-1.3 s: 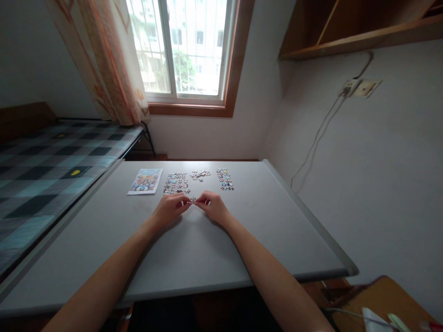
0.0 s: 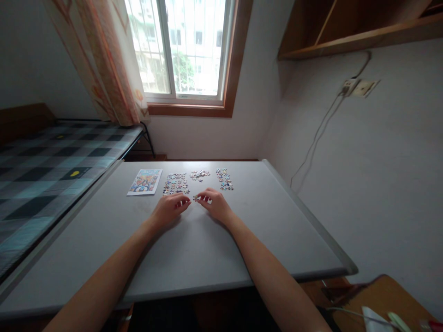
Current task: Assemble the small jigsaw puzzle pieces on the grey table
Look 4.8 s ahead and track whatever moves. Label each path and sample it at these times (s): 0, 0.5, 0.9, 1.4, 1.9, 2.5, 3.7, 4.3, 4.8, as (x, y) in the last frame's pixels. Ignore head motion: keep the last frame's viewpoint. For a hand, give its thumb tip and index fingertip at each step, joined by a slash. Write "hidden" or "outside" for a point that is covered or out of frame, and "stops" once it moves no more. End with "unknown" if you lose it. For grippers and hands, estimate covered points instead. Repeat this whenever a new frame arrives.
multicolored jigsaw piece: (195, 198) (224, 191) stops
right hand: (199, 200)/(196, 198) (225, 193)/(223, 191) (225, 194)/(224, 193) (226, 195)/(224, 191) (226, 194)/(224, 193) (224, 194)/(226, 196) (225, 192)/(225, 193) (225, 192)/(225, 193) (209, 195)/(208, 193)

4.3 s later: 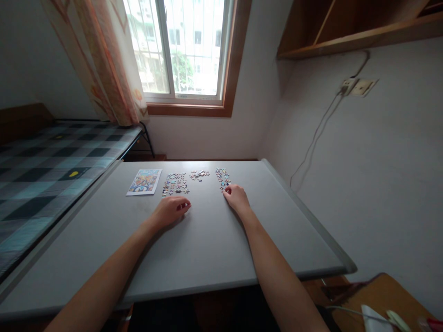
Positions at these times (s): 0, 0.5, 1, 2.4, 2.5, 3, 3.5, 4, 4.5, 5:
dark blue jigsaw piece: (199, 181) (199, 181) (200, 179) (202, 198) (202, 198) (199, 197) (193, 199) stops
right hand: (224, 192)/(225, 193) (208, 195)/(208, 193) (195, 188)/(197, 183) (202, 201)/(202, 198) (203, 201)/(203, 198) (200, 201)/(198, 199) (193, 202)/(191, 197) (193, 203)/(191, 198) stops

